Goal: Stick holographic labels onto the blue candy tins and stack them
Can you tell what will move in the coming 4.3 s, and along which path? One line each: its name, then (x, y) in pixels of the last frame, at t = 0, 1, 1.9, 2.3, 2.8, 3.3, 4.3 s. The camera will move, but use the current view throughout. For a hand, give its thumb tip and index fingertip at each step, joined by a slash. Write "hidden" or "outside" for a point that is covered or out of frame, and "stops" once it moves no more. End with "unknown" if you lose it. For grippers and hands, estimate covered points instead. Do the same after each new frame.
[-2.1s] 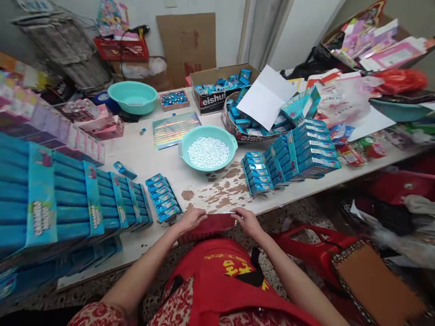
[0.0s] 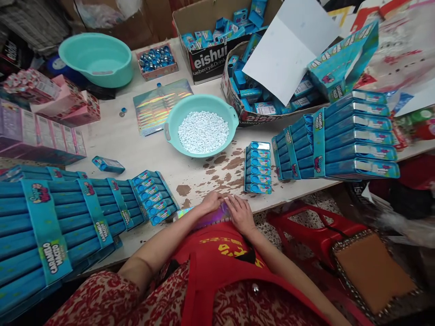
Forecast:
holographic label sheet: (207, 216) (225, 213) (210, 215) (208, 218) (215, 211) (215, 211) (204, 218)
left hand: (222, 200)/(223, 204) (251, 188)/(250, 186) (219, 202)/(216, 202) (216, 200)/(215, 206) (239, 202)/(239, 199) unknown
right hand: (229, 208)/(224, 199) (264, 187)/(263, 189) (253, 198)/(251, 191) (223, 206)/(219, 200) (246, 196)/(246, 200) (263, 175)/(265, 176) (218, 207)/(215, 201)

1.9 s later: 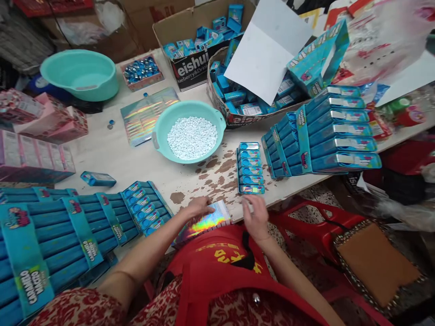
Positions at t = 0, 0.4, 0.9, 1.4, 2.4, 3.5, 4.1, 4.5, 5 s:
left hand: (214, 208)/(210, 207) (210, 206)/(210, 212) (231, 206)/(232, 203) unknown
right hand: (245, 200)/(242, 194) (217, 211)/(213, 206) (237, 200)/(238, 204) (254, 176)/(257, 177) (213, 213)/(209, 207) (253, 167)/(257, 167) (259, 170)/(259, 168) (208, 211)/(203, 204) (213, 212)/(213, 215)

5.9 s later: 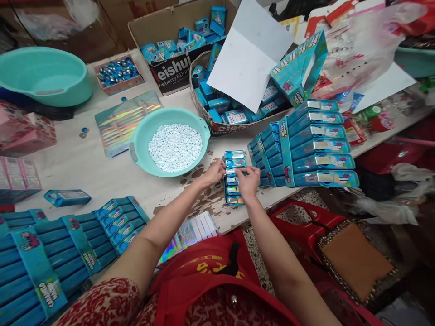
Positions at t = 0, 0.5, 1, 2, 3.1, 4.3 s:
holographic label sheet: (190, 235) (190, 235) (177, 247) (190, 237) stops
left hand: (225, 171)/(226, 168) (220, 186)/(221, 181) (184, 229)/(181, 235) (220, 185)/(220, 185) (191, 211)/(187, 214) (206, 208)/(204, 214)
right hand: (238, 169)/(241, 169) (246, 170)/(248, 167) (189, 229)/(184, 222) (229, 182)/(231, 184) (234, 175)/(238, 168) (209, 202)/(211, 205)

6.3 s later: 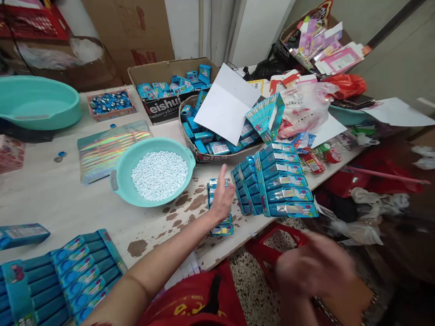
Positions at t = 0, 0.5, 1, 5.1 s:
stack of blue candy tin trays with holographic labels: (282, 180) (268, 206) (228, 213) hidden
left hand: (232, 181)/(224, 165) (270, 211)/(240, 179) (198, 229)/(197, 219) outside

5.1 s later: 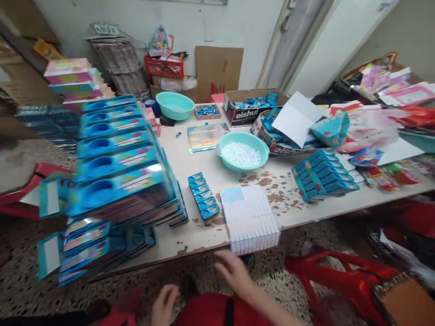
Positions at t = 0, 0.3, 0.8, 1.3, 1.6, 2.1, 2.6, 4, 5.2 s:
holographic label sheet: (249, 217) (258, 215) (255, 211) (255, 209) (266, 210) (287, 211) (284, 206) (294, 185) (286, 194)
left hand: (176, 284)/(176, 290) (241, 197)/(240, 196) (245, 201)/(240, 190) (244, 193)/(240, 188) (256, 192)/(255, 194) (284, 198)/(283, 200) (274, 191)/(272, 195) (301, 185)/(299, 185) (302, 189)/(303, 185)
right hand: (218, 265)/(213, 255) (253, 230)/(250, 216) (261, 239)/(255, 222) (353, 196)/(332, 191) (341, 195)/(321, 191) (302, 210)/(302, 211) (282, 196)/(279, 190) (311, 182)/(310, 187) (354, 177)/(359, 179)

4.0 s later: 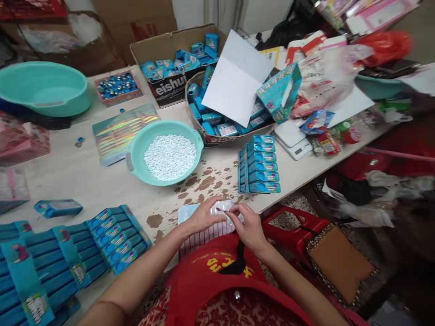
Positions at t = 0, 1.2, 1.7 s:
left hand: (222, 210)/(225, 204) (233, 202)/(237, 192) (196, 212)/(195, 215)
right hand: (229, 211)/(230, 215) (282, 186)/(289, 183) (210, 210)/(207, 206)

